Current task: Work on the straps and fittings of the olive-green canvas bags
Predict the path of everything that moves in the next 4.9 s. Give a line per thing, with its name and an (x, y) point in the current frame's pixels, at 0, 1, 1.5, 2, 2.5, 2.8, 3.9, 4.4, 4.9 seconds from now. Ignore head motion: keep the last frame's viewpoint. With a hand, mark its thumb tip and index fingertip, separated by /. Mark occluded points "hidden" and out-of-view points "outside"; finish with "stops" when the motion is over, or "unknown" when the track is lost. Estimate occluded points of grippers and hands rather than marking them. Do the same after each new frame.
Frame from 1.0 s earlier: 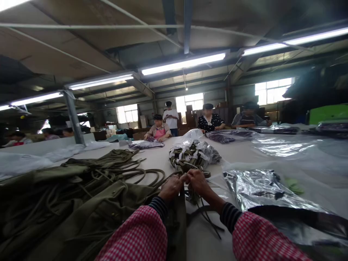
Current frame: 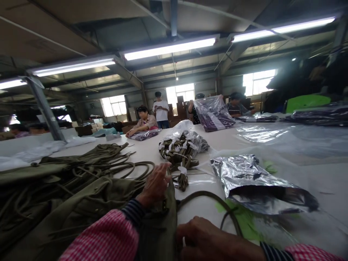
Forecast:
olive-green canvas bag: (125, 214) (115, 228) (109, 233) (112, 228) (115, 224) (123, 213) (125, 201) stops
olive strap bundle with white tie: (183, 177) (183, 177) (199, 207) (203, 190) (203, 190) (188, 174) (179, 165) stops
left hand: (168, 179)/(173, 174) (148, 226)/(151, 234) (141, 221)/(145, 229) (136, 220)/(151, 223) (129, 240)/(147, 234) (169, 193)/(166, 199) (176, 172)/(179, 168) (175, 164)/(177, 168) (177, 166)/(177, 170)
right hand: (186, 260)/(179, 256) (184, 175)/(179, 177) (193, 192)/(194, 197) (158, 231)/(158, 227) (181, 197)/(170, 195) (189, 178)/(187, 174) (182, 162)/(183, 165) (176, 163)/(178, 161) (182, 173)/(182, 167)

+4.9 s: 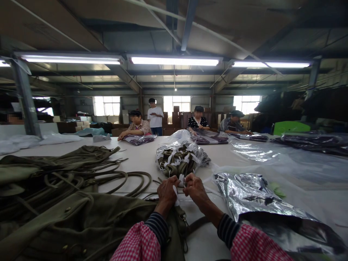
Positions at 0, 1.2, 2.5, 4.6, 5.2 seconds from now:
left hand: (179, 181)/(179, 186) (183, 187)/(186, 193) (170, 166)/(167, 155) (169, 168)/(168, 167) (191, 184)/(189, 182)
right hand: (185, 190)/(186, 183) (189, 213)/(195, 217) (189, 159)/(188, 154) outside unknown

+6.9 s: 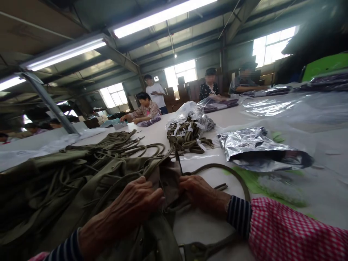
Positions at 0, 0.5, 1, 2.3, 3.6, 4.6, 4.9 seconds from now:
olive-green canvas bag: (130, 214) (125, 213) (144, 190) (134, 205) (124, 214) (128, 210) (130, 211)
left hand: (159, 198)/(152, 207) (148, 195)/(162, 193) (158, 185)/(168, 178) (158, 186)/(161, 185) (158, 184)/(160, 187) unknown
right hand: (189, 192)/(183, 199) (182, 187)/(182, 192) (185, 194)/(185, 194) (228, 174)/(222, 174) (168, 181)/(164, 180) (167, 186)/(163, 185) (164, 183)/(160, 183)

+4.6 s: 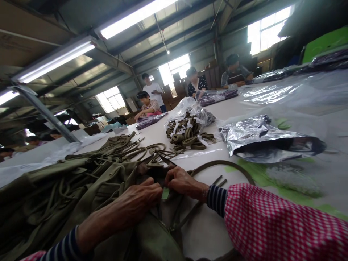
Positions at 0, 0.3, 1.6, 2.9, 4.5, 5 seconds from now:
olive-green canvas bag: (130, 217) (132, 218) (127, 222) (135, 219) (137, 221) (138, 221)
right hand: (170, 187)/(166, 187) (167, 184)/(162, 185) (166, 189)/(162, 189) (183, 207)/(178, 208) (177, 209)/(169, 200) (175, 211)/(169, 206)

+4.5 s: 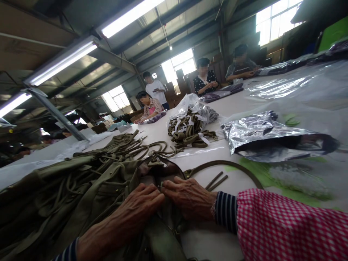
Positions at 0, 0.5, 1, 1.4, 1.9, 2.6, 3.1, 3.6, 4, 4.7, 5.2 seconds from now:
olive-green canvas bag: (136, 217) (137, 217) (132, 221) (130, 220) (129, 218) (128, 218) (129, 219) (134, 219) (128, 221) (130, 218) (134, 210)
small light-green tag: (163, 185) (164, 188) (165, 192) (163, 191) (161, 191) hidden hidden hidden hidden hidden hidden
right hand: (176, 207)/(168, 198) (174, 209)/(168, 204) (180, 199)/(164, 195) (171, 205)/(165, 203) (176, 197)/(160, 188) (171, 201)/(162, 201) (169, 203)/(159, 196) (179, 198)/(172, 196) (173, 180)/(164, 172) (160, 179)/(163, 182) (186, 139)/(189, 137)

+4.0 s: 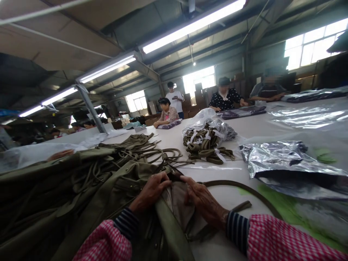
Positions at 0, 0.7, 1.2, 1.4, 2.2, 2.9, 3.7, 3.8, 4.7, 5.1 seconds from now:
olive-green canvas bag: (141, 217) (141, 216) (144, 209) (146, 206) (149, 197) (144, 210) (148, 203) (149, 203) (147, 219) (145, 218)
olive strap bundle with white tie: hidden hidden hidden hidden (204, 154) (206, 199) (214, 200) (214, 199) (174, 178) (176, 179)
right hand: (188, 189)/(179, 179) (174, 185)/(177, 189) (204, 152)/(206, 151) unknown

